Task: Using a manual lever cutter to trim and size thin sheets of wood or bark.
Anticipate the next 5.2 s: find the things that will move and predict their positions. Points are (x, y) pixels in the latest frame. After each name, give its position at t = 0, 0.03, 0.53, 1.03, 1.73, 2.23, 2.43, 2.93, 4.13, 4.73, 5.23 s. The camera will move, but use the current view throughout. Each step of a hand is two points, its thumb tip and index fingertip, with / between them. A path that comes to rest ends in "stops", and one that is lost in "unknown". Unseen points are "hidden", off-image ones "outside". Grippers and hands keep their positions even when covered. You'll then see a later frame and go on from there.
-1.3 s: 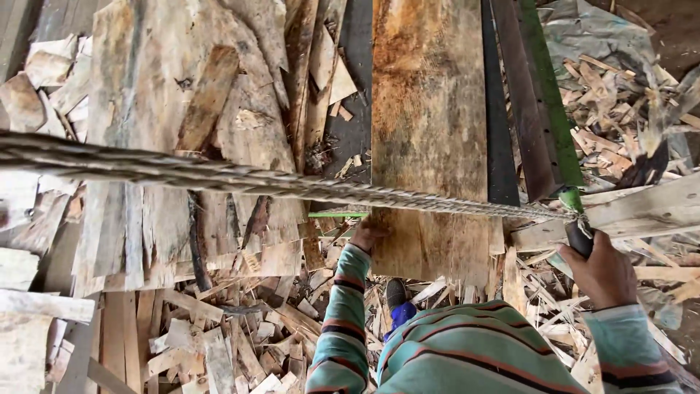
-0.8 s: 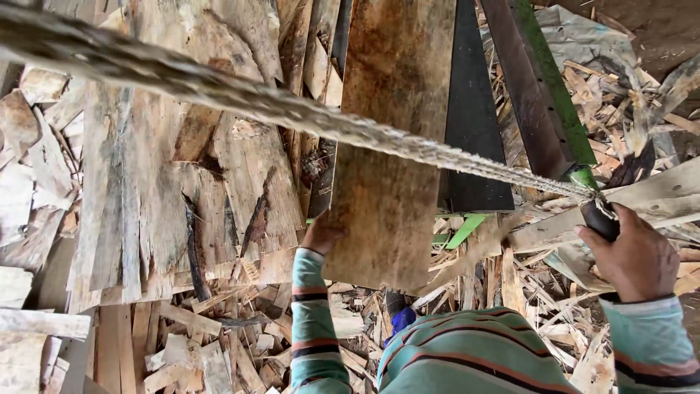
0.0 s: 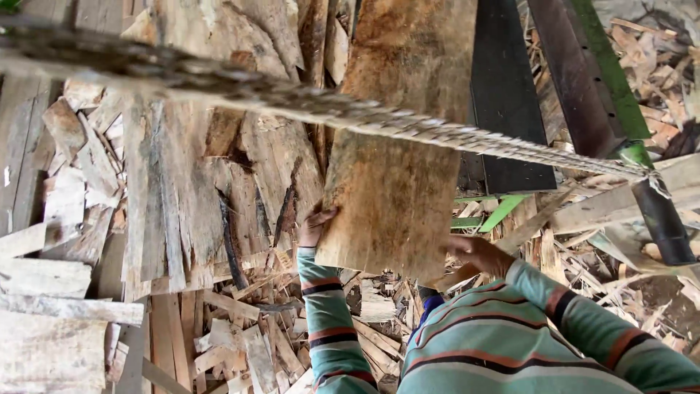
long brown wood veneer sheet: (402, 104) (402, 106) (395, 103) (403, 105) (329, 155) (331, 192) (321, 171) (353, 133) (355, 146) (343, 148) (347, 137)
green cutter lever with blade and black handle: (599, 98) (599, 98) (599, 98) (599, 98) (599, 98) (599, 98) (599, 98) (599, 98) (570, 96) (576, 114) (583, 106)
left hand: (330, 210)/(331, 192) (328, 210)/(330, 192) (320, 207)/(321, 189) (333, 219)/(332, 199) (257, 245)/(259, 220) (238, 243)/(248, 218) (240, 231)/(254, 206) (291, 201)/(302, 190) (316, 183)/(322, 181) (339, 188)/(340, 192) (338, 175)/(336, 173)
right hand: (450, 247)/(443, 242) (448, 258)/(441, 252) (584, 326)/(573, 321) (578, 359)/(573, 341) (363, 156)/(354, 159) (386, 185)/(384, 182) (367, 196)/(366, 186) (425, 236)/(416, 221) (601, 217)/(615, 216) (602, 226)/(613, 220) (610, 227)/(623, 223)

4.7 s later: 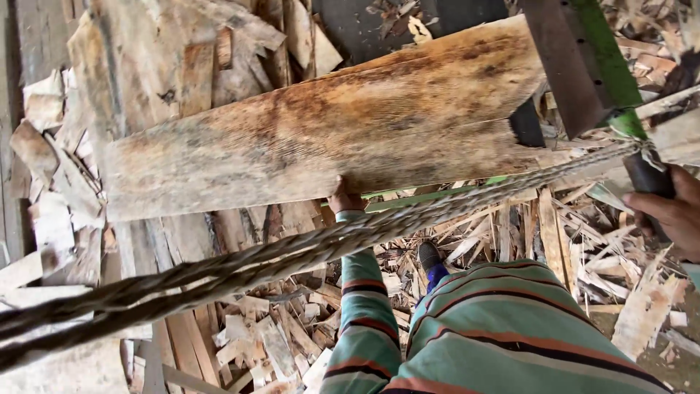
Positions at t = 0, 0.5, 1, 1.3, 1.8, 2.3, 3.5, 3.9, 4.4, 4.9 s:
long brown wood veneer sheet: (334, 137) (336, 128) (325, 105) (324, 62) (428, 44) (440, 36) (449, 38) (444, 37) (440, 48) (446, 47)
green cutter lever with blade and black handle: (591, 77) (597, 65) (598, 51) (598, 51) (598, 51) (598, 51) (574, 39) (556, 50) (551, 70) (558, 73)
left hand: (335, 180)/(336, 185) (332, 170)/(331, 168) (310, 124)/(293, 108) (280, 55)/(276, 35) (360, 179)/(353, 173) (377, 171)/(372, 161) (403, 140)/(400, 127) (408, 147)/(405, 138) (406, 143)/(399, 128) (412, 143)/(406, 132)
right hand: (624, 198)/(635, 189) (630, 195)/(644, 190) (584, 196)/(550, 195) (520, 240)/(512, 219) (572, 209)/(555, 206) (532, 196)/(532, 193) (613, 175)/(619, 155) (596, 182)/(606, 170) (581, 187)/(594, 176) (591, 192)/(604, 186)

